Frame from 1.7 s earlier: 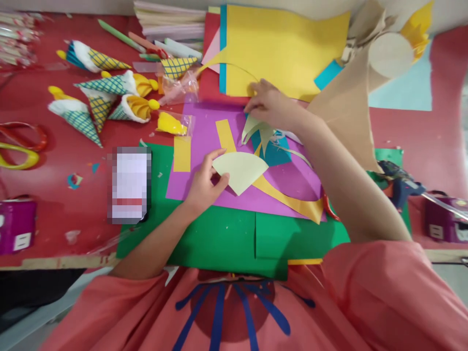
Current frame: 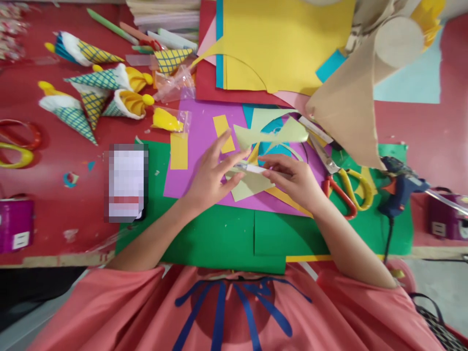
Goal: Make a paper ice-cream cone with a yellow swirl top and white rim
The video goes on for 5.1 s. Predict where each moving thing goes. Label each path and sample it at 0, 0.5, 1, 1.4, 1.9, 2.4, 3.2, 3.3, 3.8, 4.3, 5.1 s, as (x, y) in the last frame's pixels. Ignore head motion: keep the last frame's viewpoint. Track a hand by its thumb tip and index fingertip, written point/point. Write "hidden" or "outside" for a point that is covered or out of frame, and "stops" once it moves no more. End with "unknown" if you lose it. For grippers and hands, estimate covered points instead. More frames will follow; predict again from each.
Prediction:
white marker with blue end: (253, 169) (250, 167) (235, 156) (264, 172) (263, 176) (220, 144) (218, 147) (218, 147) (218, 147) (219, 145) (265, 180)
small translucent marker cap: (238, 166) (225, 165) (205, 157) hidden hidden hidden (213, 168) stops
left hand: (242, 174)/(247, 152) (234, 169)/(237, 163) (219, 158)/(216, 155) (244, 183)/(248, 176) (245, 186)/(251, 178) (215, 151)/(217, 141) (242, 179)/(238, 179) (242, 180)/(237, 180) (214, 157)/(214, 172) (211, 151)/(210, 148) (247, 185)/(245, 182)
right hand: (262, 172)/(256, 163) (275, 157)/(271, 166) (286, 169)/(294, 169) (262, 176)/(258, 169) (257, 182)/(254, 174) (289, 166)/(292, 172) (259, 195)/(244, 181) (260, 193)/(245, 181) (264, 183)/(267, 184) (271, 177)/(274, 177) (253, 184)/(248, 177)

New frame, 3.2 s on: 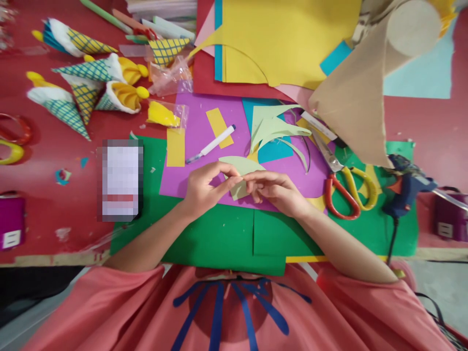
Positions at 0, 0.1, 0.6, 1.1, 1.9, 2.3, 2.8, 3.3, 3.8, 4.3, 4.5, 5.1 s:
white marker with blue end: (215, 143) (215, 143) (215, 143) (218, 141) (266, 178) (264, 178) (263, 176) (267, 173) (264, 173) (299, 159) (312, 160) (276, 175)
curved yellow paper offcut: (315, 204) (315, 204) (315, 204) (315, 204) (315, 204) (315, 204) (315, 204) (315, 204) (315, 204) (315, 204) (315, 204) (307, 197)
left hand: (242, 177)/(237, 177) (242, 177)/(236, 178) (212, 153)/(212, 169) (209, 147)/(208, 145) (247, 183)/(244, 180) (249, 189)/(248, 189) (247, 186)/(245, 191) (249, 187)/(247, 190) (246, 183)/(243, 191) (213, 150)/(204, 158) (212, 148)/(209, 164) (240, 182)/(242, 169)
right hand: (259, 193)/(244, 179) (260, 192)/(245, 178) (265, 181)/(268, 182) (272, 175)/(275, 175) (253, 182)/(248, 175) (250, 188)/(250, 176) (251, 189)/(249, 175) (251, 186)/(253, 169) (250, 187)/(253, 169) (304, 150)/(287, 152) (292, 151)/(299, 156) (265, 188)/(261, 171)

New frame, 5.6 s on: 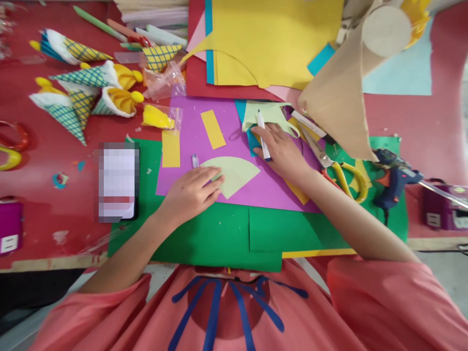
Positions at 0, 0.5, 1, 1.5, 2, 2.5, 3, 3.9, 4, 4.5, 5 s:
pale green fan-shaped paper: (233, 175) (251, 189) (251, 188) (254, 183) (252, 179) (241, 167) (239, 190) (236, 184) stops
white marker with blue end: (263, 136) (269, 133) (286, 155) (284, 159) (285, 160) (279, 167) (282, 162) (276, 159) (274, 159) stops
curved yellow paper offcut: (296, 189) (289, 167) (270, 135) stops
left hand: (219, 188)/(224, 179) (238, 198)/(246, 189) (237, 195)/(244, 182) (243, 200)/(249, 184) (236, 192)/(243, 174) (240, 198)/(245, 178) (237, 194)/(244, 176) (239, 201)/(247, 179) stops
right hand: (255, 148)/(252, 131) (256, 153)/(251, 131) (279, 150)/(266, 140) (269, 148)/(257, 150) (270, 149)/(265, 153) (265, 159)/(253, 158) (261, 156)/(261, 158) (254, 154)/(257, 159) (253, 153)/(258, 160) (249, 154)/(256, 162) (249, 154)/(256, 163)

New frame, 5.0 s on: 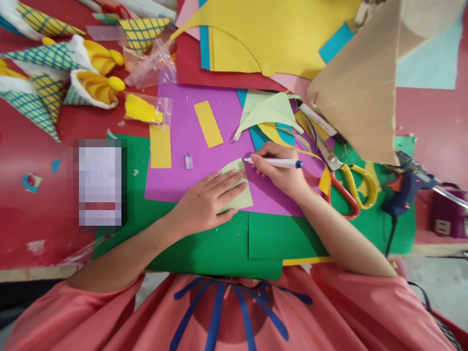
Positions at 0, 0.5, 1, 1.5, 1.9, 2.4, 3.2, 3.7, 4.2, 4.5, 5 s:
white marker with blue end: (273, 162) (275, 164) (276, 164) (276, 166) (276, 167) (282, 166) (278, 174) (276, 173) (278, 175) (279, 177) (285, 173)
right hand: (249, 155)/(257, 165) (251, 158)/(259, 168) (253, 161)/(262, 171) (254, 163)/(263, 173) (253, 165)/(263, 175) (256, 164)/(263, 174) (253, 168)/(262, 176) (252, 168)/(258, 173) (254, 170)/(263, 179) (254, 172)/(265, 182) (260, 171)/(267, 179)

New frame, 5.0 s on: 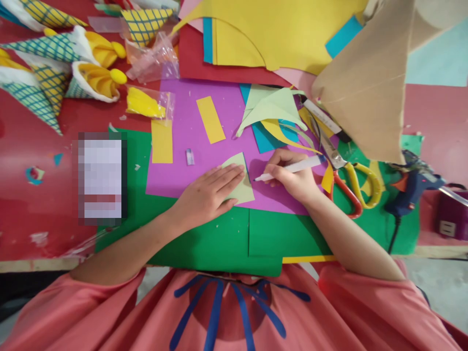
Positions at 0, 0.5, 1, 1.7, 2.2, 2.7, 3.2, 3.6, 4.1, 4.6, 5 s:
pale green fan-shaped paper: (236, 182) (235, 179) (234, 179) (234, 179) (234, 180) (234, 179) (234, 179) (235, 179) (241, 195) stops
white marker with blue end: (288, 170) (280, 174) (279, 176) (279, 178) (280, 178) (279, 178) (277, 181) (293, 168) (290, 167) (285, 169) (284, 169)
left hand: (234, 197)/(247, 173) (234, 193)/(242, 171) (233, 194)/(243, 171) (234, 194)/(242, 171) (234, 194)/(242, 171) (234, 194)/(244, 170) (233, 194)/(243, 171) (233, 195)/(245, 170) (237, 209)/(252, 189) stops
right hand: (262, 168)/(269, 176) (250, 167)/(267, 181) (252, 170)/(267, 183) (252, 173)/(268, 184) (253, 175)/(266, 186) (253, 177)/(269, 188) (252, 183)/(268, 192) (264, 161)/(268, 179) (261, 159)/(264, 167) (260, 161)/(268, 173) (259, 162)/(269, 175)

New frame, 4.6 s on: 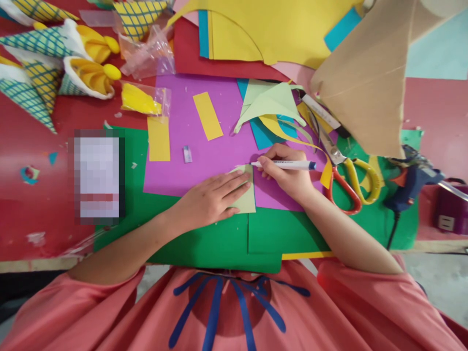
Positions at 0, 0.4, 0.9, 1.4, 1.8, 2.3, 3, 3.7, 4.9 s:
pale green fan-shaped paper: (240, 192) (240, 192) (240, 192) (240, 183) stops
white marker with blue end: (284, 165) (283, 165) (282, 167) (284, 161) (280, 157) (280, 158) (290, 158) (279, 162) (280, 178)
left hand: (236, 206)/(250, 185) (237, 205)/(250, 185) (237, 205)/(250, 185) (238, 194)/(250, 173) (237, 193)/(246, 172) (236, 193)/(247, 173) (236, 187)/(246, 165) (238, 185)/(245, 159) (238, 186)/(245, 161)
right hand: (258, 158)/(267, 169) (257, 159)/(267, 172) (259, 161)/(268, 174) (252, 151)/(262, 163) (253, 148)/(264, 162) (254, 152)/(268, 166) (255, 148)/(263, 159) (247, 156)/(267, 168) (255, 175)/(269, 184)

